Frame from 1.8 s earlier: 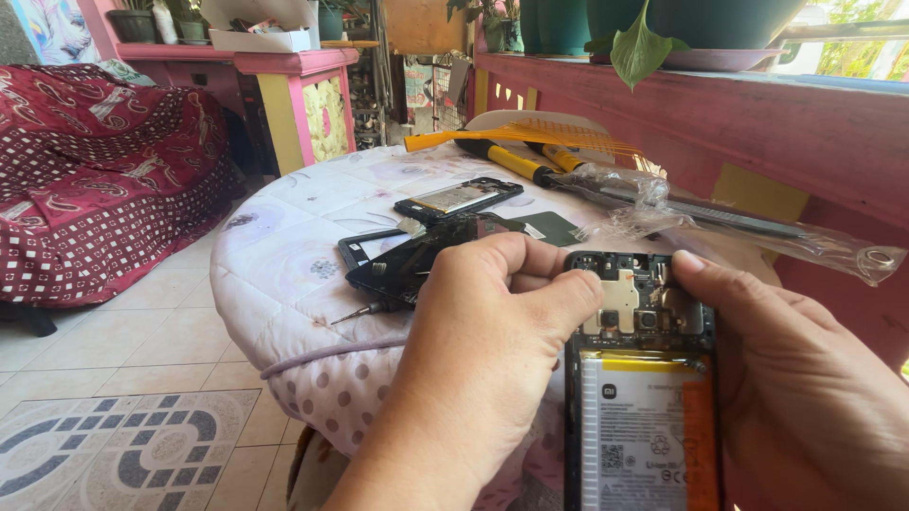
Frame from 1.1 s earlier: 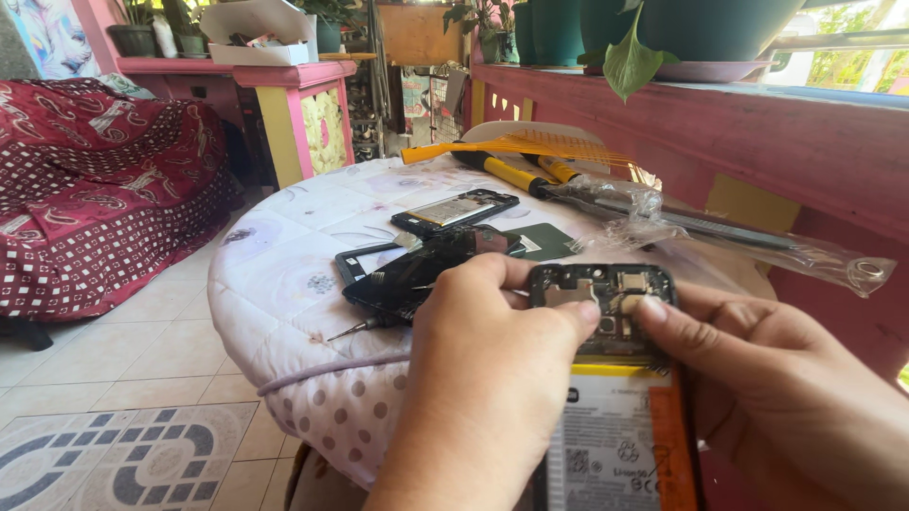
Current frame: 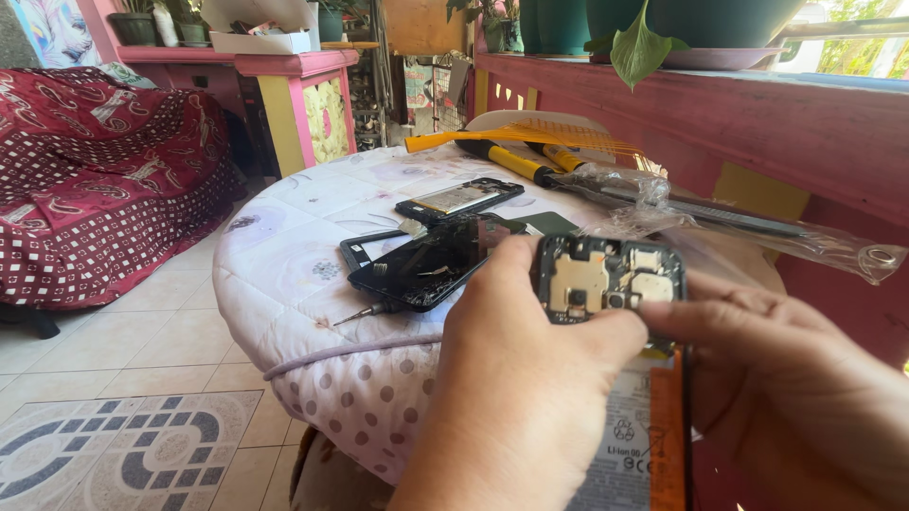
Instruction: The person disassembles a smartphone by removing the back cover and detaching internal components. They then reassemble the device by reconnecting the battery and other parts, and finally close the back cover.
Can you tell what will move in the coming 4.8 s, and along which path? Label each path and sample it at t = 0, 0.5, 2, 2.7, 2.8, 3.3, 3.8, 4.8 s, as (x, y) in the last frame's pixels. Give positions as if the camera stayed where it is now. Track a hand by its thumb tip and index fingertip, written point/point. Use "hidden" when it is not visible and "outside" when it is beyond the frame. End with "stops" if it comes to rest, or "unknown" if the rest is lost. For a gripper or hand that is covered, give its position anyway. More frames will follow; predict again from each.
opened smartphone with exposed battery: (632, 390) (617, 407) (601, 400) (599, 397) (600, 395) (597, 396) (596, 397) (614, 388)
left hand: (622, 317)/(578, 276) (611, 337)/(573, 293) (575, 339)/(555, 302) (575, 335)/(559, 297) (577, 337)/(561, 296) (573, 336)/(555, 298) (575, 335)/(552, 291) (557, 289)/(541, 319)
right hand: (658, 297)/(613, 284) (635, 334)/(613, 300) (647, 337)/(625, 312) (623, 328)/(602, 312) (621, 329)/(601, 314) (616, 334)/(601, 316) (614, 333)/(597, 312) (638, 319)/(609, 304)

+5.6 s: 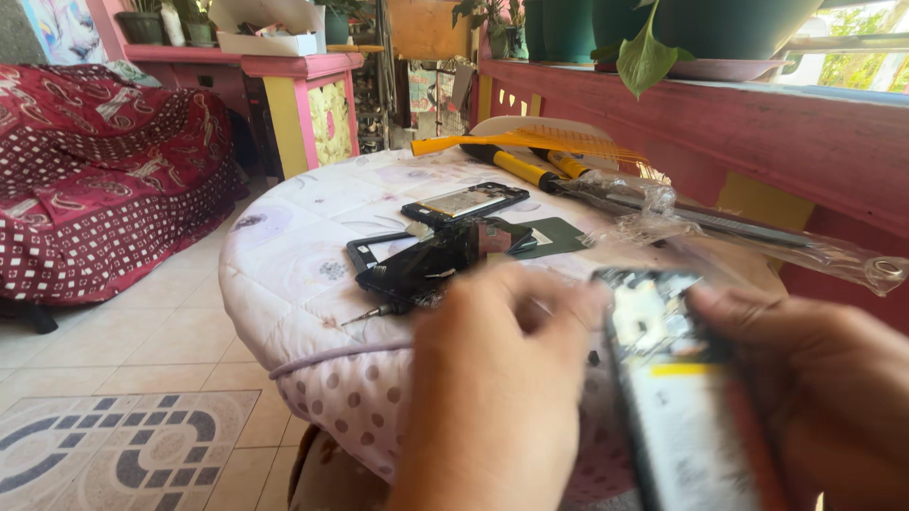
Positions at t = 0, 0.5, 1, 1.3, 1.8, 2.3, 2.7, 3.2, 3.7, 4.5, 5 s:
opened smartphone with exposed battery: (689, 405) (665, 413) (647, 411) (636, 413) (640, 409) (660, 406) (650, 413) (640, 415) stops
cracked black phone screen: (419, 261) (439, 231) (382, 228) (362, 239) stops
left hand: (576, 310)/(544, 320) (407, 248)/(393, 257) (396, 273)/(373, 251) (455, 257)/(456, 269) (536, 234)/(512, 242) (564, 217)/(564, 228) (640, 281)/(620, 275) (623, 297)/(604, 258) (617, 287)/(598, 290) (614, 300)/(604, 304) (613, 312)/(608, 316)
right hand: (686, 298)/(651, 310) (681, 313)/(656, 307) (659, 311)/(635, 309) (646, 319)/(616, 337) (676, 308)/(647, 322) (678, 301)/(646, 315) (679, 309)/(642, 319) (660, 315)/(634, 321) (657, 313)/(632, 318) (663, 314)/(639, 315) (645, 320)/(622, 326)

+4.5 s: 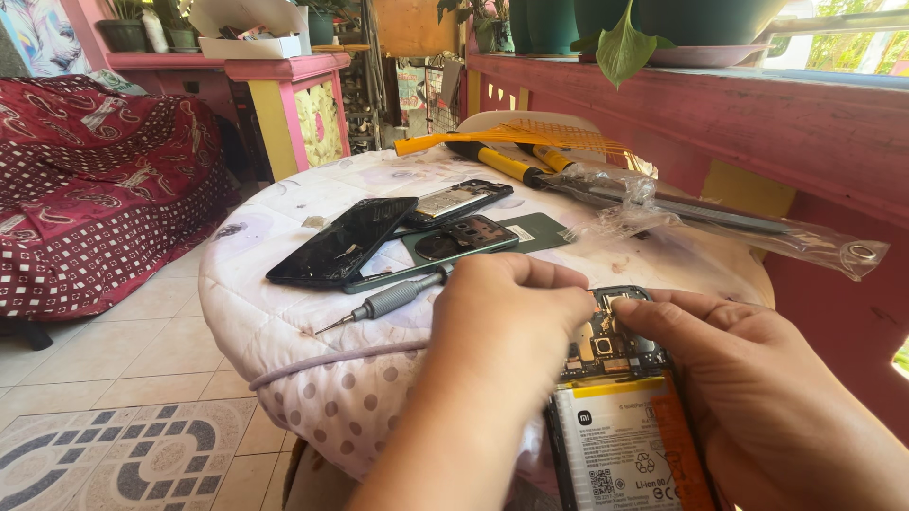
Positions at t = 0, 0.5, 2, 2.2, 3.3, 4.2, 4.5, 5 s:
opened smartphone with exposed battery: (618, 407) (619, 409) (623, 419) (622, 411) (693, 340) (741, 336) (687, 338) (564, 333)
left hand: (590, 296)/(582, 299) (589, 307)/(585, 312) (594, 318)/(574, 311) (596, 302)/(590, 298) (688, 293)/(660, 376) (625, 254)/(652, 272) (562, 212)/(583, 228) (547, 219)/(564, 221)
right hand: (642, 307)/(620, 309) (624, 313)/(603, 320) (620, 339)/(595, 345) (620, 335)/(595, 343) (670, 226)/(644, 236) (716, 255)/(603, 228) (690, 215)/(592, 186) (659, 303)/(616, 318)

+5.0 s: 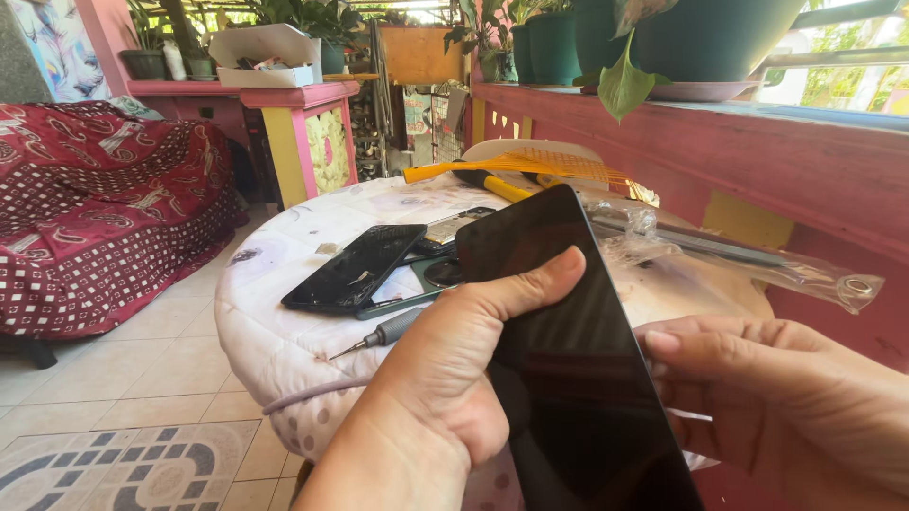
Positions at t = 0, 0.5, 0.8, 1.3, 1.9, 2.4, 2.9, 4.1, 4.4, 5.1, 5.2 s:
opened smartphone with exposed battery: (575, 362) (580, 371) (579, 372) (580, 371) (577, 363) (578, 361) (578, 364) (580, 364) (577, 359) (580, 357) (583, 345)
left hand: (560, 256)/(573, 255) (593, 274)/(597, 274) (599, 277)/(600, 273) (606, 278)/(608, 283) (605, 275)/(605, 288) (602, 277)/(604, 282) (602, 275)/(600, 283) (606, 273)/(607, 283) (604, 276)/(605, 280) (585, 264)/(582, 262) (568, 252)/(550, 256)
right hand: (666, 334)/(625, 348) (664, 334)/(629, 338) (666, 337)/(630, 350) (667, 340)/(637, 353) (659, 346)/(643, 357) (658, 345)/(644, 354) (655, 343)/(634, 348) (660, 339)/(639, 347) (655, 343)/(639, 350) (661, 340)/(635, 349) (661, 337)/(638, 334)

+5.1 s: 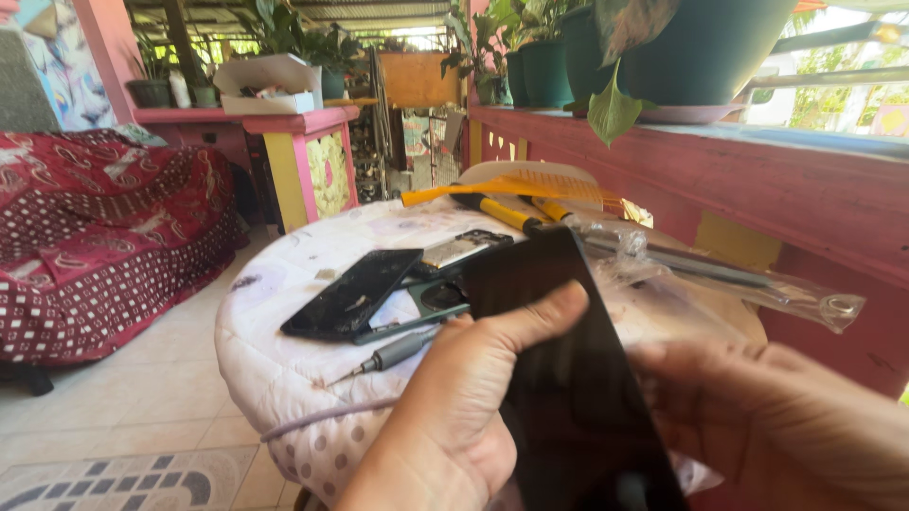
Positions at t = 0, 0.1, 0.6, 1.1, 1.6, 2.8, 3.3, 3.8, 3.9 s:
opened smartphone with exposed battery: (571, 380) (574, 370) (619, 321) (557, 393) (555, 396) (598, 303) (591, 317) (573, 284) (584, 346)
left hand: (574, 290)/(572, 286) (557, 278)/(542, 279) (554, 325)/(501, 266) (533, 397)/(521, 364) (540, 401)/(542, 390) (609, 341)/(537, 300) (580, 348)/(558, 333) (542, 320)/(544, 308) (558, 342)/(552, 347)
right hand: (652, 360)/(628, 369) (652, 358)/(630, 354) (666, 295)/(658, 261) (635, 394)/(641, 369) (631, 410)/(642, 380) (661, 271)/(636, 276) (659, 294)/(649, 290) (775, 183)/(625, 266) (682, 264)/(627, 296)

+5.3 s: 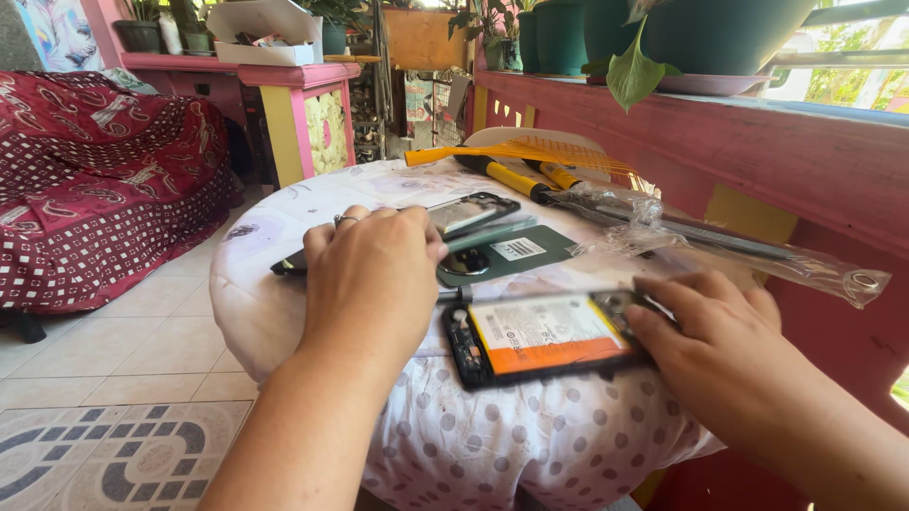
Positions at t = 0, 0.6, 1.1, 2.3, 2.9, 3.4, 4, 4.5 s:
dark phone housing frame with camera cutouts: (454, 241) (549, 250) (542, 247) (534, 247) (536, 263) stops
left hand: (438, 243)/(433, 254) (515, 187)/(497, 200) (595, 272)/(572, 270) (603, 358)/(601, 358) (600, 332)/(597, 331) (609, 339)/(602, 325) (618, 336)/(604, 335) (621, 335)/(620, 347)
right hand: (640, 331)/(625, 293) (665, 242)/(635, 237) (640, 252)/(625, 244) (627, 270)/(627, 275) (666, 360)/(656, 346) (652, 362)/(636, 333) (694, 353)/(668, 313) (674, 370)/(658, 341)

